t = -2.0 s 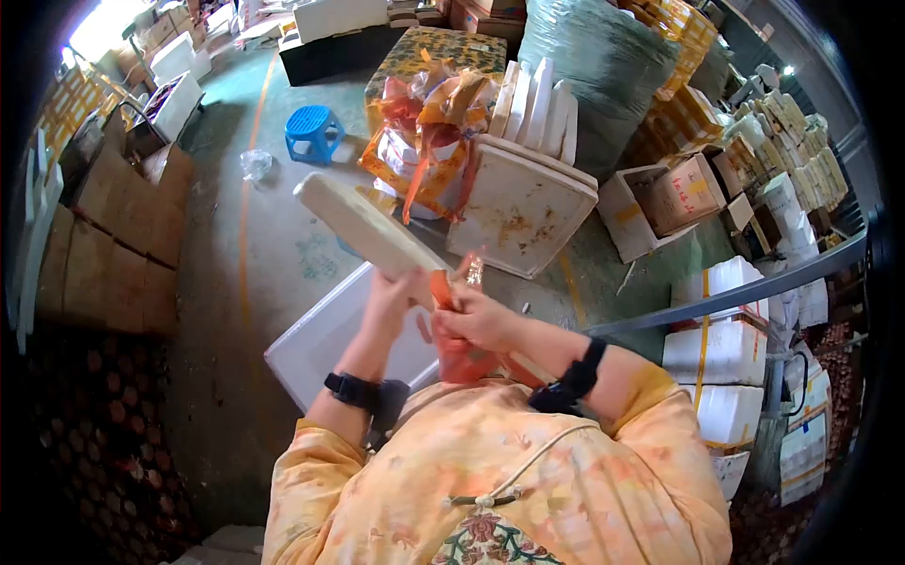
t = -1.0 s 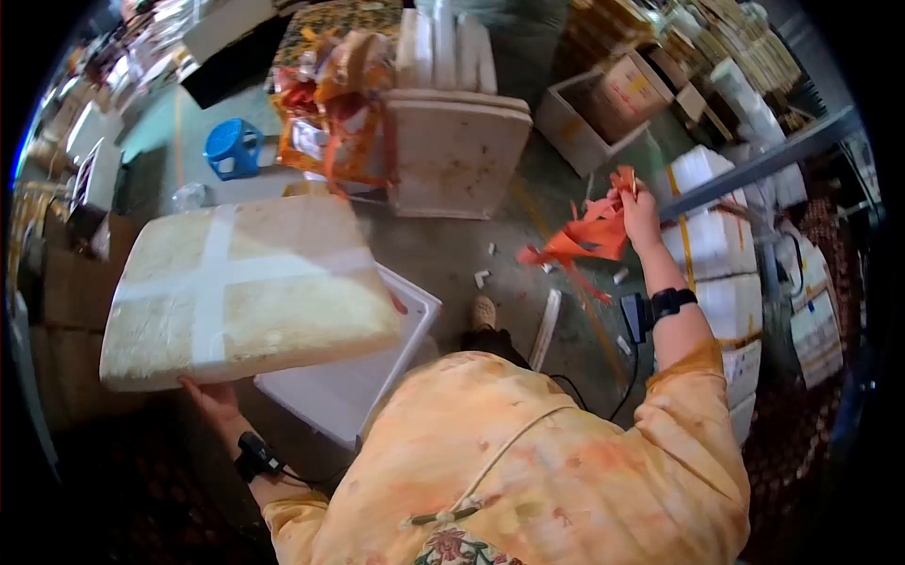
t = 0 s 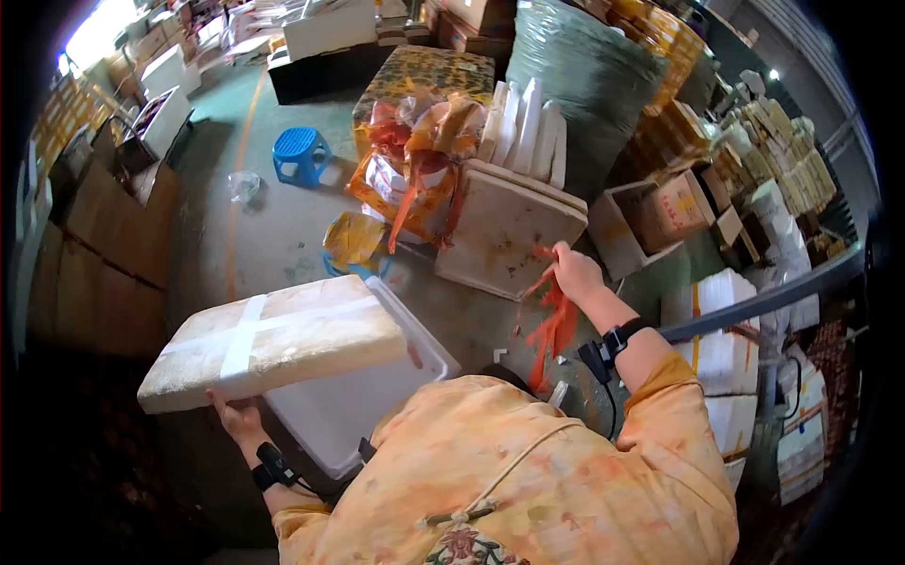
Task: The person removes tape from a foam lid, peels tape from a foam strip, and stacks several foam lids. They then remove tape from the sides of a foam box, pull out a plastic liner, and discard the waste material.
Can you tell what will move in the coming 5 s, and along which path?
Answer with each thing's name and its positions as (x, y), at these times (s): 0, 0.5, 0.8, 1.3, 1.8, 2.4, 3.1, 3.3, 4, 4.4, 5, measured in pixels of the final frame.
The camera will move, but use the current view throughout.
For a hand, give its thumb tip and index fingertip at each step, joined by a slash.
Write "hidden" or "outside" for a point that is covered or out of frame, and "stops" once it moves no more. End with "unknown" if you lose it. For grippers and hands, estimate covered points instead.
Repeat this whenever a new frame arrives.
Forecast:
stained foam lid with cross marks: (271, 339) (275, 392) (279, 399) (278, 398) (273, 392) (284, 357) (470, 206) (486, 254) (480, 249) stops
orange tape strips: (552, 318) (441, 152) (433, 147) (414, 199) (408, 170) (454, 181) stops
left hand: (206, 391)/(214, 375) (228, 436)/(236, 422) (227, 427)/(234, 421) (221, 403)/(233, 405) (235, 436)/(238, 422) (294, 482)/(286, 462) (362, 458)/(364, 457) (375, 461)/(374, 461) (378, 483)/(376, 486) (384, 492)/(381, 490) (443, 542)/(445, 544)
right hand: (555, 260)/(557, 257) (493, 79)/(490, 75) (440, 94)/(437, 92) (412, 164)/(413, 157) (413, 124)/(407, 103) (339, 225)/(344, 236) (546, 151)/(528, 138) (530, 214)/(518, 197) (520, 234)/(517, 220) (479, 279)/(473, 271) (436, 387)/(424, 376)

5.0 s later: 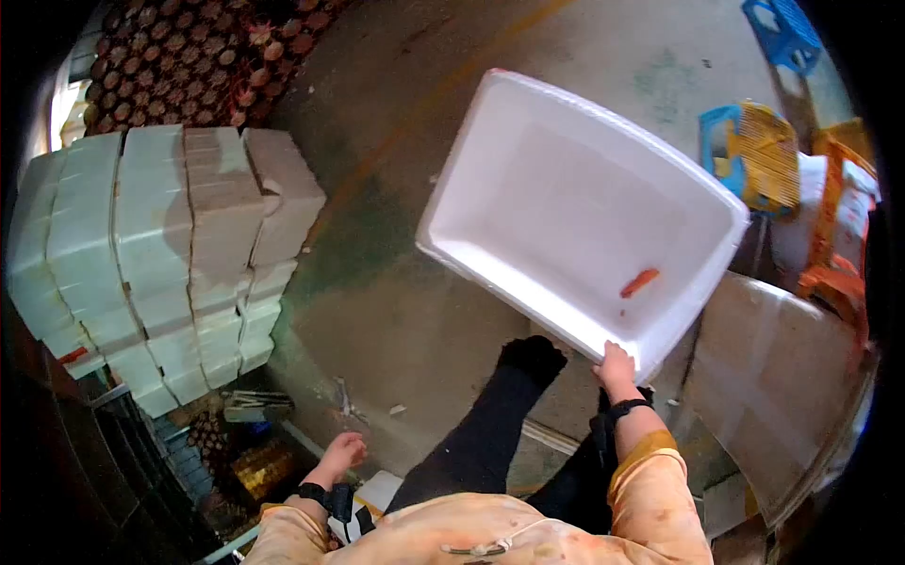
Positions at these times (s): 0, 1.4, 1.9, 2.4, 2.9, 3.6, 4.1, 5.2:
white foam box: (580, 226) (298, 201) (478, 253) (427, 330) (399, 245) (345, 289) (457, 248) (341, 237)
left hand: (362, 444)/(362, 438) (291, 530)/(232, 502) (280, 520)/(234, 509) (277, 537)/(238, 536) outside outside/(272, 559) outside (187, 294)/(196, 288)

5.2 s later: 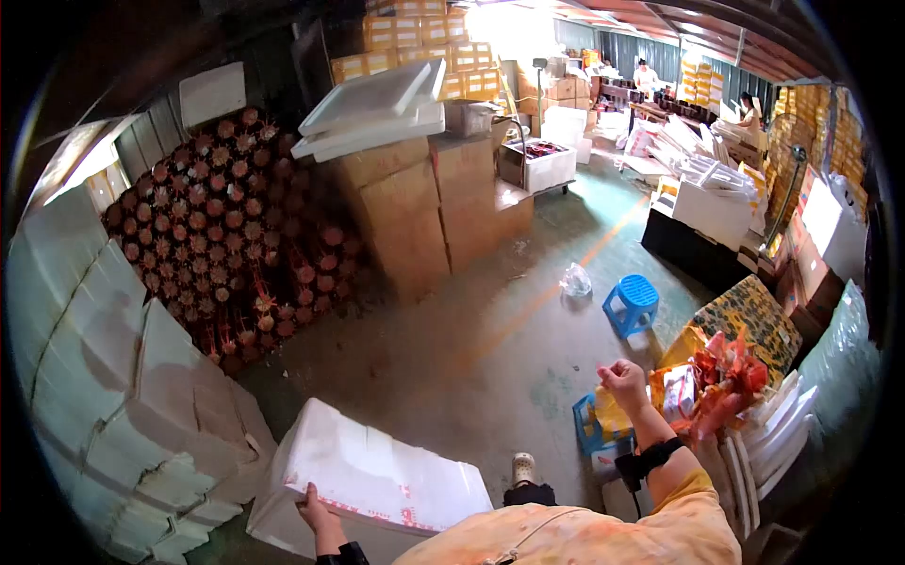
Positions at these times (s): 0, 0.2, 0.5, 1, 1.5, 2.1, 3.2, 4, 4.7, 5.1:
white foam box: (375, 487) (370, 454) (371, 395) (364, 293) (343, 225) (359, 209) (358, 233) (339, 240) (347, 236) (348, 240)
pair of white foam lids: (371, 103) (371, 103) (371, 103) (371, 103) (371, 103) (381, 87) (385, 99) (398, 68) (422, 33) (411, 63)
left hand: (309, 485)/(305, 485) (301, 444)/(302, 453) (291, 403)/(291, 410) (299, 314)/(293, 325) (304, 247)/(297, 258) (332, 212)/(326, 224) (322, 242)/(319, 254) (313, 247)/(307, 259) (317, 245)/(313, 254) (319, 246)/(317, 257)
right hand: (603, 372)/(602, 375) (605, 307)/(609, 317) (586, 261)/(589, 268) (476, 170)/(475, 166) (405, 121)/(401, 107) (420, 86)/(418, 77) (430, 89)/(426, 93) (430, 71)/(422, 75) (447, 48)/(442, 53) (448, 70)/(441, 75)

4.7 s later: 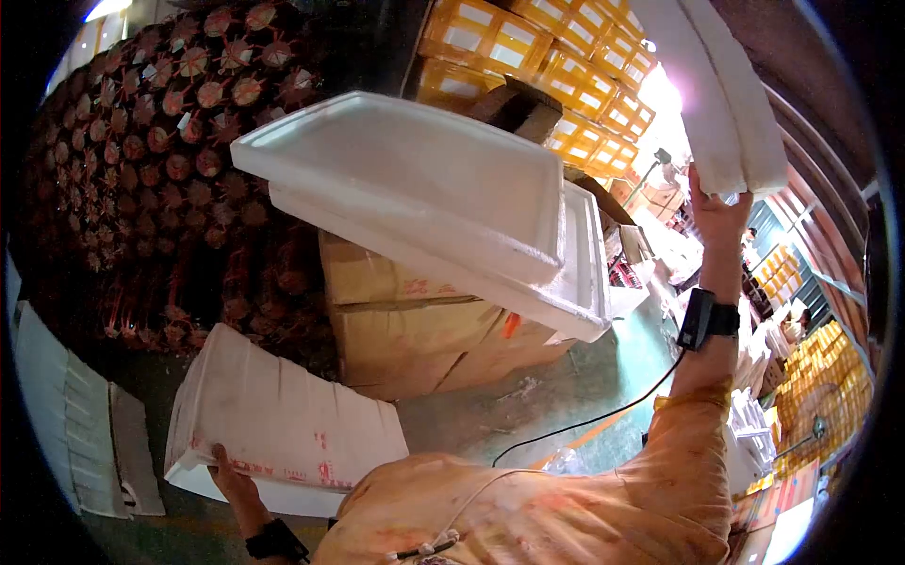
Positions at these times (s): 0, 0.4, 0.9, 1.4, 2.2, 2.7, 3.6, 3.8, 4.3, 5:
white foam box: (283, 424) (283, 427) (273, 434) (252, 460) outside hidden hidden hidden hidden hidden
pair of white foam lids: (714, 85) (647, 124) (469, 172) (466, 162) stops
left hand: (215, 447)/(211, 437) (222, 440)/(219, 434) (217, 447)/(216, 443) (214, 487)/(209, 478) outside outside unknown
right hand: (743, 177)/(714, 165) (717, 237)/(691, 221) (627, 242)/(597, 231) (620, 291)/(626, 279) (441, 485)/(429, 485) unknown

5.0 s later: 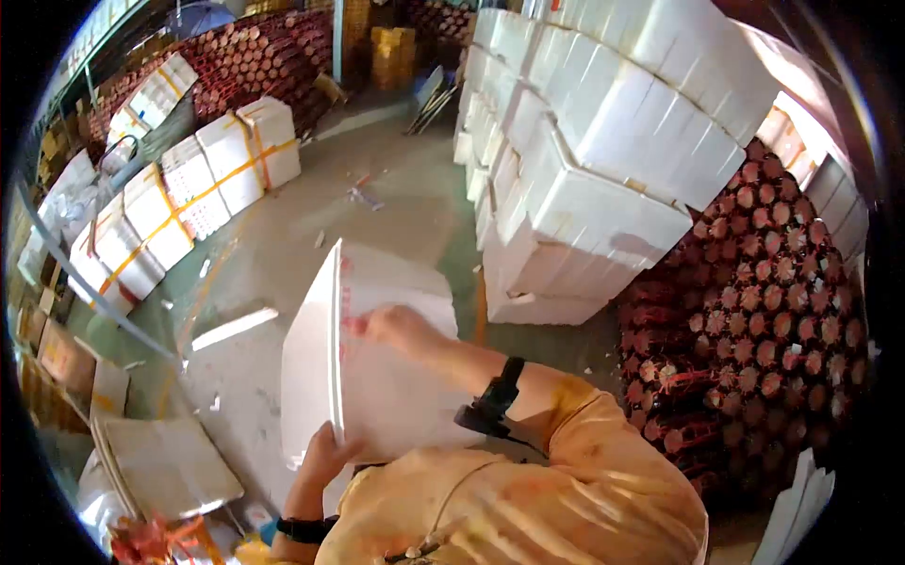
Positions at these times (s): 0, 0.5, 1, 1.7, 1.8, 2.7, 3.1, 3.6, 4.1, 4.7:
white foam box: (375, 353) (273, 257) (241, 249) (176, 243) (156, 249) (110, 269) (128, 279) (139, 279) (147, 308) (166, 340)
clear tape with red print: (351, 318) (367, 224) (403, 187) (237, 269) (222, 266) (163, 291) (176, 284) (146, 299) (187, 336) (166, 284)
left hand: (359, 442)/(339, 439) (244, 344)/(233, 343) (231, 308)/(219, 307) (188, 273)/(179, 277) (173, 277)/(163, 270) (138, 286)/(121, 280) (145, 290)/(133, 304) (155, 291)/(142, 305) (185, 306)/(170, 323) (205, 335)/(203, 364)
right hand: (367, 329)/(364, 335) (365, 134)/(364, 143) (432, 103)/(431, 107) (191, 254)/(190, 251) (178, 260)/(176, 256) (127, 264)/(125, 262) (148, 206)/(149, 205) (129, 229)/(123, 225) (150, 251)/(155, 251) (141, 230)/(143, 233)

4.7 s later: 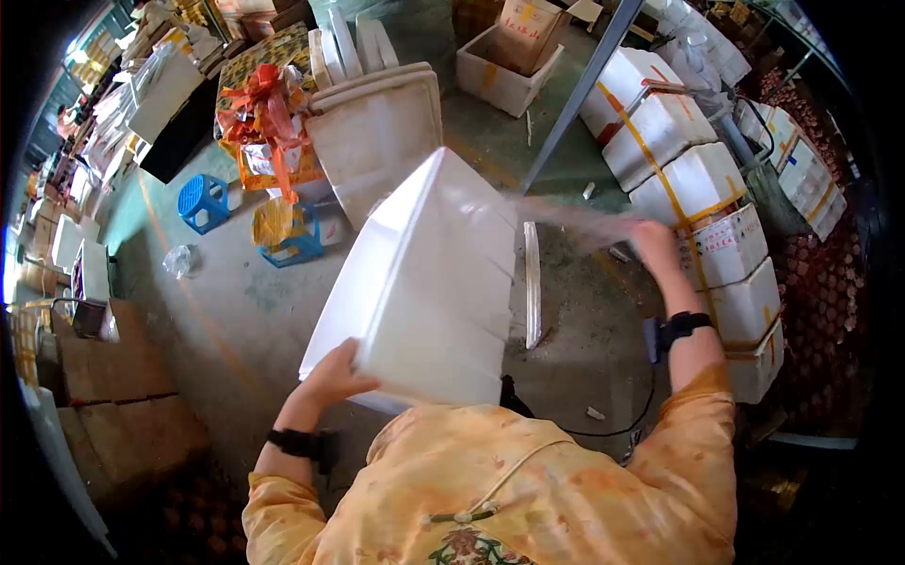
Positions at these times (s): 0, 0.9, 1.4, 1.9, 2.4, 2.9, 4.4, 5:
white foam box: (417, 290) (358, 285) (319, 330) (325, 329) (330, 332) (327, 331) (299, 300) (308, 345)
clear tape with red print: (587, 222) (543, 227) (426, 278) (433, 280) (458, 304) (459, 326) (664, 301) (415, 346)
left hand: (378, 383)/(357, 355) (313, 422)/(300, 403) (370, 390)/(351, 369) (366, 385)/(345, 362) (348, 395)/(327, 376) (364, 394)/(344, 381) (292, 420)/(280, 400) (329, 441)/(316, 418)
right hand: (637, 229)/(635, 229) (500, 299)/(483, 269) (410, 325)/(396, 319) (403, 317)/(427, 315) (469, 269)/(488, 275) (455, 299)/(466, 316) (723, 233)/(725, 222) (382, 344)/(386, 341)

